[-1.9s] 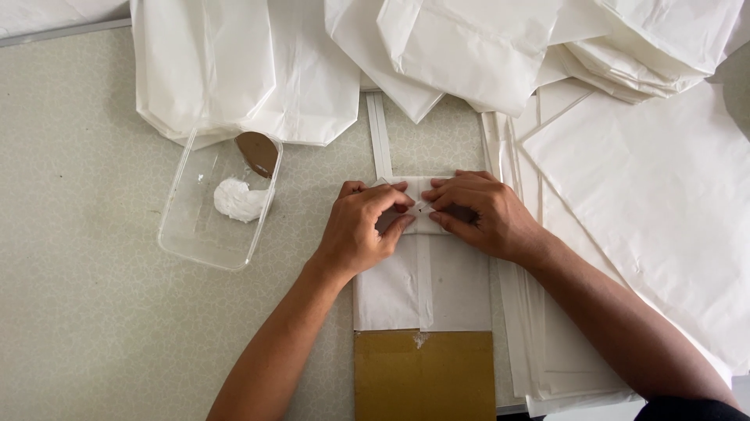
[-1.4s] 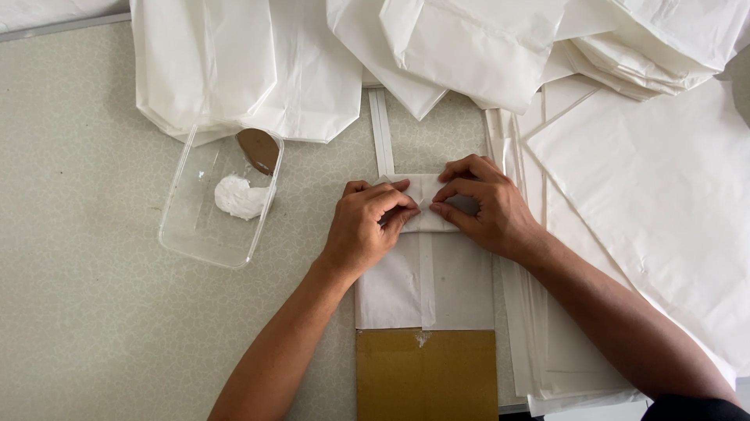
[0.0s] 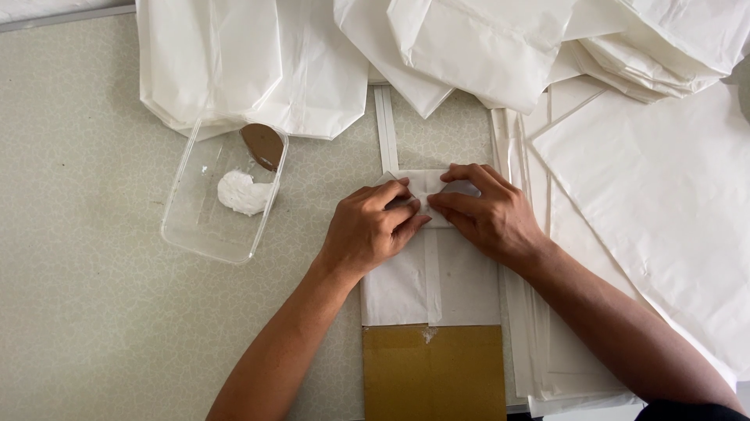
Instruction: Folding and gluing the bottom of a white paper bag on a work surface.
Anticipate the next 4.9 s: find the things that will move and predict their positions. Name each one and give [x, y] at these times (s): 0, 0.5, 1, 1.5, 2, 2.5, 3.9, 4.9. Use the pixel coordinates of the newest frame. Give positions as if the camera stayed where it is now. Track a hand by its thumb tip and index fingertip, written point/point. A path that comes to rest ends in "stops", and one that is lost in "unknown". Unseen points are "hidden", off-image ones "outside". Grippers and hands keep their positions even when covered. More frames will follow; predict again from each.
left hand: [425, 213]/[418, 209] [418, 213]/[417, 202] [419, 217]/[412, 184] [413, 216]/[413, 190] [413, 217]/[412, 189] [412, 217]/[414, 188] [411, 208]/[414, 182] [411, 208]/[414, 200]
right hand: [440, 202]/[436, 200] [433, 211]/[430, 197] [429, 214]/[428, 189] [427, 221]/[422, 199] [425, 230]/[424, 200] [428, 231]/[426, 201] [427, 238]/[425, 189] [434, 217]/[431, 185]

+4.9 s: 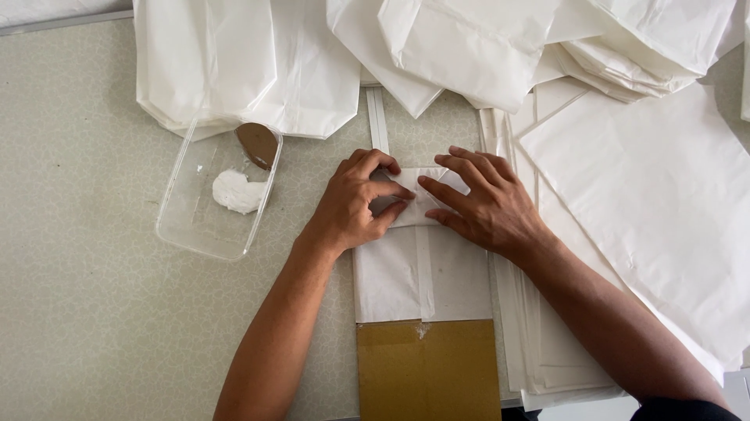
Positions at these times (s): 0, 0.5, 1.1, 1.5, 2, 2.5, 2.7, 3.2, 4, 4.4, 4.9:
left hand: [404, 205]/[407, 198] [404, 206]/[407, 204] [403, 207]/[407, 204] [406, 205]/[407, 203] [404, 205]/[409, 205] [404, 205]/[406, 203] [404, 206]/[405, 204] [403, 206]/[408, 205] [404, 207]/[406, 204] [404, 208]/[407, 172] [400, 207]/[406, 175]
right hand: [426, 213]/[424, 182] [419, 227]/[419, 190] [420, 218]/[431, 186] [442, 201]/[446, 204] [436, 191]/[440, 199] [423, 194]/[422, 194] [415, 190]/[418, 186] [419, 184]/[449, 184] [411, 186]/[422, 146] [411, 196]/[418, 156] [414, 190]/[419, 161]

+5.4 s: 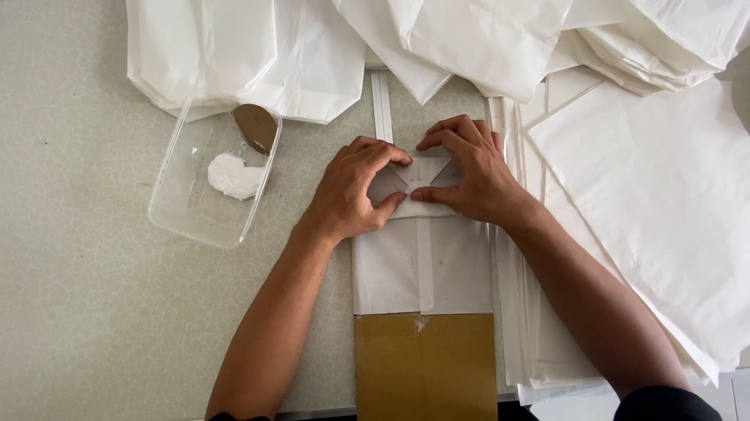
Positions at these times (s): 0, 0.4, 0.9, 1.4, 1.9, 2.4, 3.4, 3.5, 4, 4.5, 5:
left hand: [401, 198]/[410, 164] [401, 197]/[412, 163] [402, 198]/[412, 162] [403, 198]/[411, 163] [402, 197]/[410, 165] [402, 196]/[410, 164] [402, 197]/[411, 160] [404, 193]/[409, 155] [411, 194]/[411, 157] [406, 195]/[410, 195] [404, 215]/[409, 196]
right hand: [412, 193]/[422, 151] [417, 188]/[420, 147] [426, 172]/[418, 144] [417, 177]/[418, 137] [425, 182]/[420, 141] [431, 162]/[439, 172] [421, 170]/[426, 138] [414, 192]/[422, 139] [414, 209]/[423, 173] [423, 193]/[429, 184] [426, 209]/[435, 204]

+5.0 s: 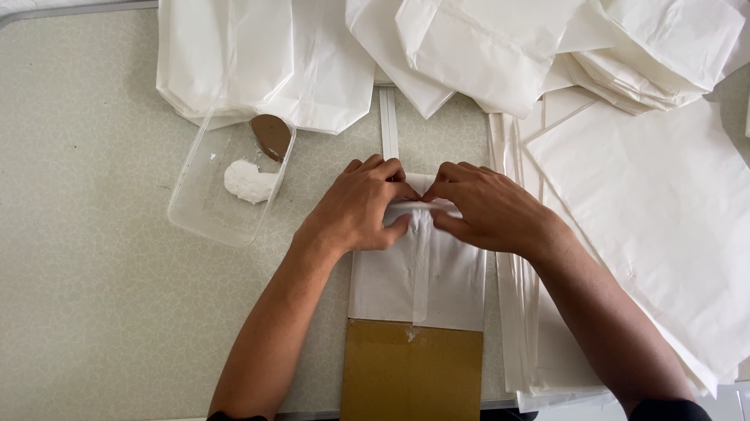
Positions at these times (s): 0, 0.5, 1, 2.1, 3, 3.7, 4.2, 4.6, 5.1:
white paper bag: [420, 251] [420, 249] [420, 250] [424, 249] [422, 268] [430, 268] [424, 259] [418, 259] [416, 259]
brown cardboard template: [412, 372] [414, 370] [413, 367] [422, 366] [420, 382] [425, 392] [428, 389] [426, 394] [434, 394]
left hand: [407, 221]/[413, 203] [406, 178]/[403, 161] [410, 184]/[406, 185] [378, 184]/[368, 185] [412, 201]/[408, 195] [421, 198]/[423, 208] [412, 181]/[413, 195] [406, 185]/[404, 199] [398, 181]/[397, 200]
right hand: [428, 215]/[437, 211] [435, 174]/[443, 181] [434, 181]/[444, 179] [438, 190]/[446, 173] [423, 218]/[427, 192] [429, 192]/[435, 203] [435, 179]/[439, 196] [441, 177]/[447, 202] [454, 171]/[468, 206]

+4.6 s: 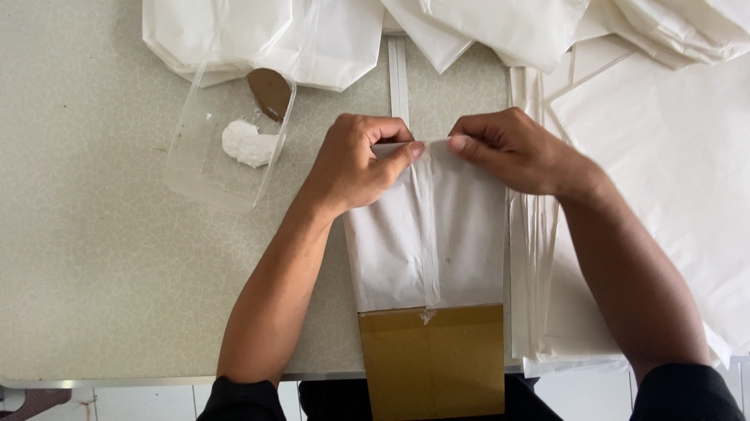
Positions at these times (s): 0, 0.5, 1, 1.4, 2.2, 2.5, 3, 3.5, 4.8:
white paper bag: [427, 227] [425, 226] [423, 225] [434, 228] [440, 237] [442, 236] [403, 154] [396, 163] [464, 186]
brown cardboard template: [432, 363] [439, 361] [437, 362] [441, 361] [445, 362] [444, 361] [491, 283] [574, 174] outside
left hand: [416, 147]/[413, 162] [407, 142]/[405, 163] [405, 142]/[405, 165] [416, 146]/[421, 158] [429, 156]/[429, 168] [435, 157]/[432, 172] [325, 82]/[335, 100] [314, 161]/[327, 131] [449, 269]/[428, 251]
right hand: [454, 138]/[459, 166] [468, 132]/[482, 170] [465, 136]/[481, 172] [457, 133]/[450, 151] [448, 149]/[442, 164] [449, 146]/[448, 161] [462, 153]/[459, 102] [526, 76]/[576, 118] [573, 37]/[559, 24]

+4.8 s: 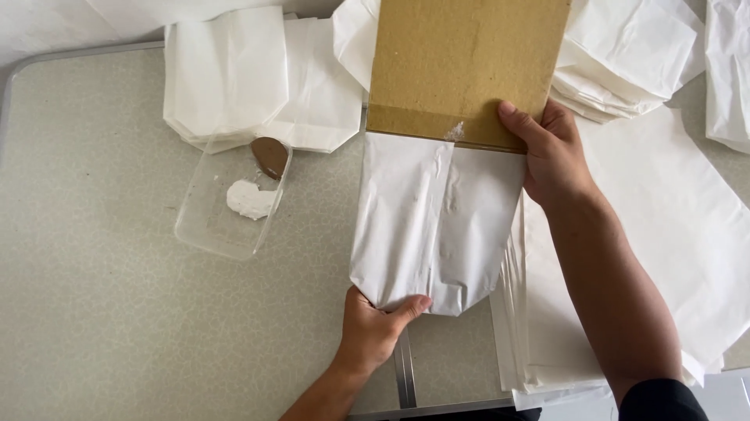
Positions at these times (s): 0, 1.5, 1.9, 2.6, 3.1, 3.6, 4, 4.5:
white paper bag: [437, 225] [439, 205] [440, 209] [455, 181] [449, 184] [432, 164] [441, 172] [437, 165]
brown cardboard template: [465, 68] [463, 64] [462, 67] [500, 54] [487, 62] [489, 62] [490, 61] [500, 57]
left hand: [431, 300]/[412, 286] [430, 300]/[420, 299] [432, 303]/[417, 308] [373, 269]/[392, 272] [374, 258]/[370, 264] [356, 259]/[366, 243] [402, 259]/[372, 242] [400, 260]/[369, 242]
right hand: [506, 105]/[497, 96] [509, 79]/[500, 71] [507, 81]/[498, 74] [547, 61]/[540, 47] [539, 65]/[529, 44] [532, 70]/[529, 51] [536, 63]/[533, 47] [540, 60]/[536, 44]

